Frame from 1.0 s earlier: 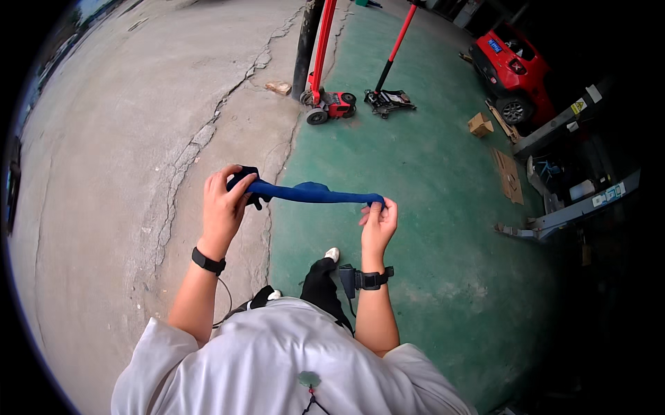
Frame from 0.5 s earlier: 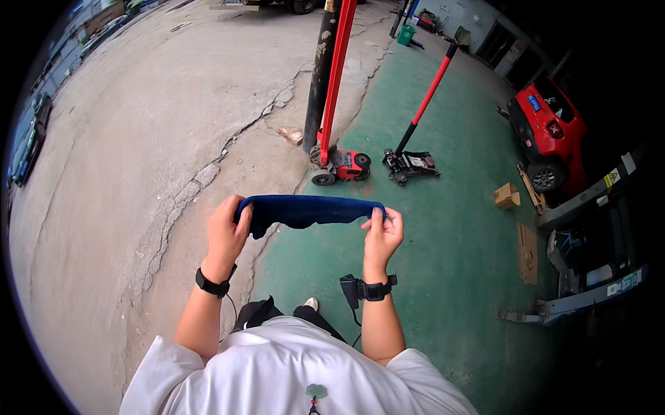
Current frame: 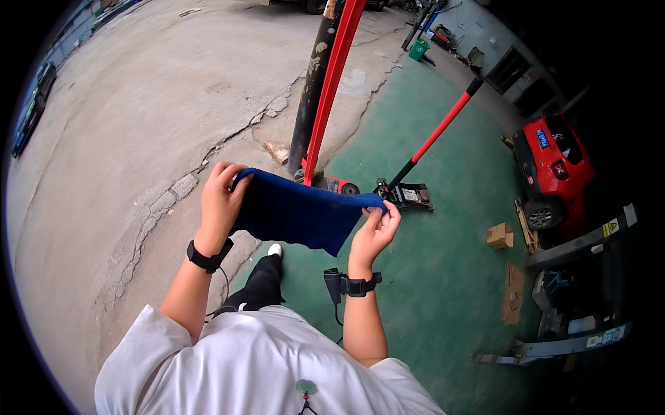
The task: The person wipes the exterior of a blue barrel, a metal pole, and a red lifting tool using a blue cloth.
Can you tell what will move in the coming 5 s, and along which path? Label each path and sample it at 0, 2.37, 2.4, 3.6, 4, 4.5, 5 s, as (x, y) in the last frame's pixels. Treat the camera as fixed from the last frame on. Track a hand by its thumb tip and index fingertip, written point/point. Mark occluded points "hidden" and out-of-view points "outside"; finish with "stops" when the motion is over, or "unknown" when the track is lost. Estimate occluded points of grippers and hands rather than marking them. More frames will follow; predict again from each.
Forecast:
blue cloth: (301, 211) (322, 78) (320, 81) (306, 164) (324, 117) (349, 24) outside
left hand: (247, 179)/(244, 172) (323, 87)/(319, 78) (322, 92)/(318, 84) (299, 172)/(299, 172) (308, 112)/(311, 121) (325, 5)/(347, 12) (338, 18)/(333, 8)
right hand: (379, 209)/(385, 203) (321, 76)/(334, 67) (321, 81)/(332, 72) (304, 171)/(311, 160) (322, 125)/(335, 110) (361, 19)/(378, 14) (364, 7)/(365, 6)

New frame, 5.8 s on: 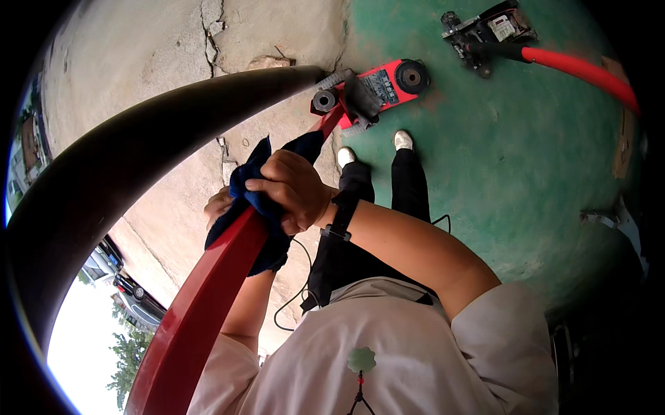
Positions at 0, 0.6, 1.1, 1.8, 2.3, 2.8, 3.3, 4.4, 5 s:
blue cloth: (247, 187) (287, 149) (303, 134) (164, 331) (108, 399) (200, 223) (287, 187) hidden hidden
left hand: (260, 202)/(240, 193) (302, 170)/(285, 163) (303, 165)/(294, 145) (156, 337)/(125, 304) (111, 374)/(90, 356) (210, 208)/(188, 193) (253, 183)/(246, 168) unknown
right hand: (273, 222)/(246, 181) (302, 172)/(292, 145) (318, 138)/(312, 127) (178, 356)/(127, 362) unknown

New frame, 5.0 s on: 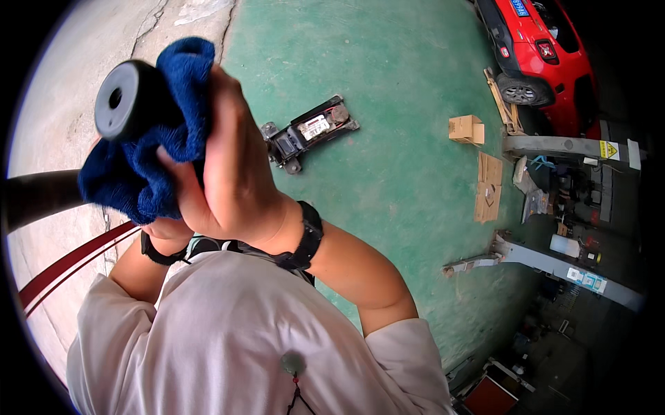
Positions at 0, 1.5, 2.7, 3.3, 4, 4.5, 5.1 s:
blue cloth: (161, 145) (238, 157) (215, 63) (190, 32) (251, 112) (227, 138) (236, 135)
left hand: (130, 174)/(122, 133) (238, 163)/(231, 159) (190, 87)/(176, 66) (221, 35)/(167, 19) (240, 101)/(223, 93) (230, 146)/(220, 144) (243, 148)/(234, 144)
right hand: (169, 159)/(211, 56) (254, 154)/(246, 139) (241, 71)/(219, 34) (174, 38)/outside (218, 135)/(225, 80) (245, 141)/(233, 125) (251, 129)/(242, 125)

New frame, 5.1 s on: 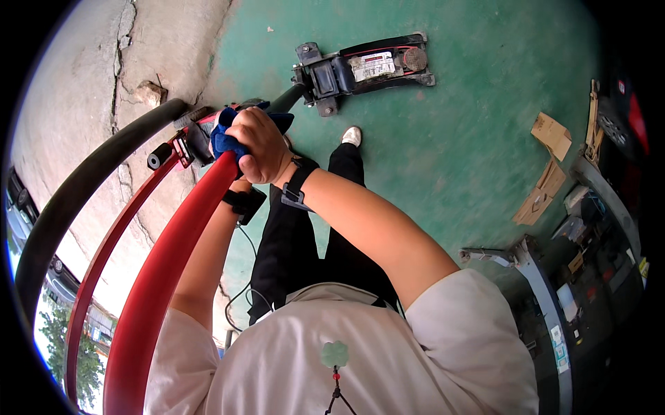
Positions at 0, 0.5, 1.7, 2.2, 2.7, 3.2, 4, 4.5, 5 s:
blue cloth: (226, 133) (265, 170) (173, 315) (147, 308) (102, 297) (59, 300) hidden (36, 298) hidden
left hand: (245, 135)/(235, 122) (239, 158)/(239, 144) (189, 320)/(184, 320) (167, 322)/(166, 320) (121, 310)/(119, 308) (61, 294)/(58, 293) unknown
right hand: (235, 163)/(227, 134) (271, 183)/(280, 167) (154, 309)/(144, 305) (109, 290)/(106, 286) (72, 282)/(70, 277) (58, 317)/(57, 320) unknown

